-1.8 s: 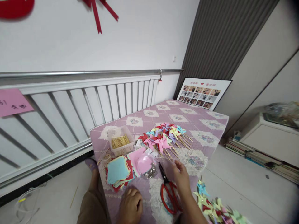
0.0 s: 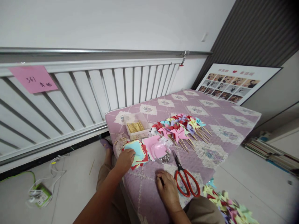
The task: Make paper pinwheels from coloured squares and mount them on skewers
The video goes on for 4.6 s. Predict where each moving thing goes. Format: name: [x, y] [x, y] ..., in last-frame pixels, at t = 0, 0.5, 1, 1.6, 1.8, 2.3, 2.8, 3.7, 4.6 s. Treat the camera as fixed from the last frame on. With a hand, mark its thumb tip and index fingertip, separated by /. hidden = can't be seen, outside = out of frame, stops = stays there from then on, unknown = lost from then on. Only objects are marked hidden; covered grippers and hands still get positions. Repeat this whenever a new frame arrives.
light blue paper square: [134, 148] [132, 147] [153, 171] [155, 177] [156, 177] [159, 178] [158, 179] [154, 177] [152, 174]
red-handled scissors: [183, 175] [183, 175] [183, 175] [183, 175] [183, 175] [183, 175] [183, 175] [183, 175] [186, 187]
left hand: [133, 156]/[136, 154] [129, 146]/[131, 145] [142, 176]/[150, 172] [145, 185]/[155, 182] [145, 184]/[150, 173] [150, 171]/[149, 165] [157, 175]/[156, 173] [154, 175]/[152, 174] [151, 169]/[151, 171]
right hand: [159, 177]/[157, 176] [159, 177]/[157, 176] [158, 179]/[154, 176] [158, 178]/[155, 177] [160, 177]/[159, 180] [164, 177]/[164, 179] [162, 178]/[160, 176] [165, 178]/[162, 179] [188, 197]/[187, 196]

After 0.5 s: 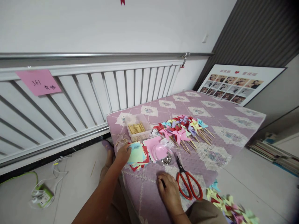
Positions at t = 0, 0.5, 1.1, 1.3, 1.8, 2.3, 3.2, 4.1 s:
light blue paper square: [133, 149] [154, 172] [156, 179] [157, 179] [160, 180] [159, 181] [155, 179] [153, 176]
red-handled scissors: [185, 177] [185, 177] [185, 177] [185, 177] [185, 177] [185, 177] [185, 177] [187, 189]
left hand: [130, 147]/[132, 146] [143, 178]/[151, 174] [146, 187]/[156, 184] [146, 186]/[152, 175] [151, 173]/[150, 167] [158, 176]/[157, 175] [155, 177]/[153, 175] [152, 171]/[152, 173]
right hand: [160, 179]/[158, 178] [159, 181]/[156, 178] [159, 180]/[157, 179] [161, 179]/[160, 182] [165, 179]/[165, 181] [164, 180]/[161, 178] [166, 180]/[163, 181] [190, 200]/[189, 199]

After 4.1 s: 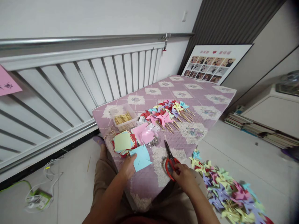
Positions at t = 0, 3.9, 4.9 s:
light blue paper square: [141, 157] [150, 153] [141, 148]
red-handled scissors: [171, 162] [164, 189] [172, 186]
left hand: [139, 153]/[140, 155] [149, 154]/[148, 153] [139, 148]/[137, 145]
right hand: [173, 170]/[173, 169] [159, 193]/[152, 183] [173, 194]/[164, 180]

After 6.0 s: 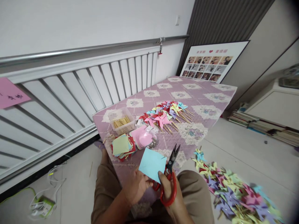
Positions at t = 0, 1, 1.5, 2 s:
light blue paper square: [152, 165] [138, 155] [137, 155] [140, 157]
red-handled scissors: [169, 174] hidden hidden [155, 191]
left hand: [147, 169]/[150, 168] [135, 155]/[135, 152] [134, 155]/[133, 151] [138, 157]/[138, 155]

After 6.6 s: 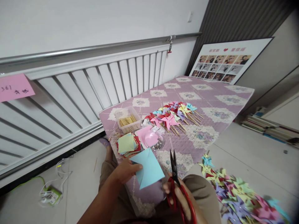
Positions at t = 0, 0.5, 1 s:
light blue paper square: [148, 168] [152, 178] [154, 169]
red-handled scissors: [177, 185] [171, 176] [172, 173]
left hand: [143, 167]/[146, 160] [148, 168]/[151, 166] [152, 172]/[154, 167]
right hand: [175, 185]/[168, 173] [160, 175]/[162, 162] [162, 168]/[168, 158]

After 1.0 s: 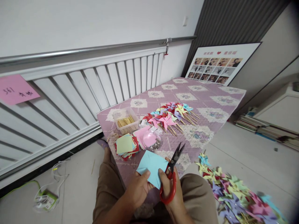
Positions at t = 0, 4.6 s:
right hand: [160, 167]/[165, 157] [155, 170]/[160, 161]

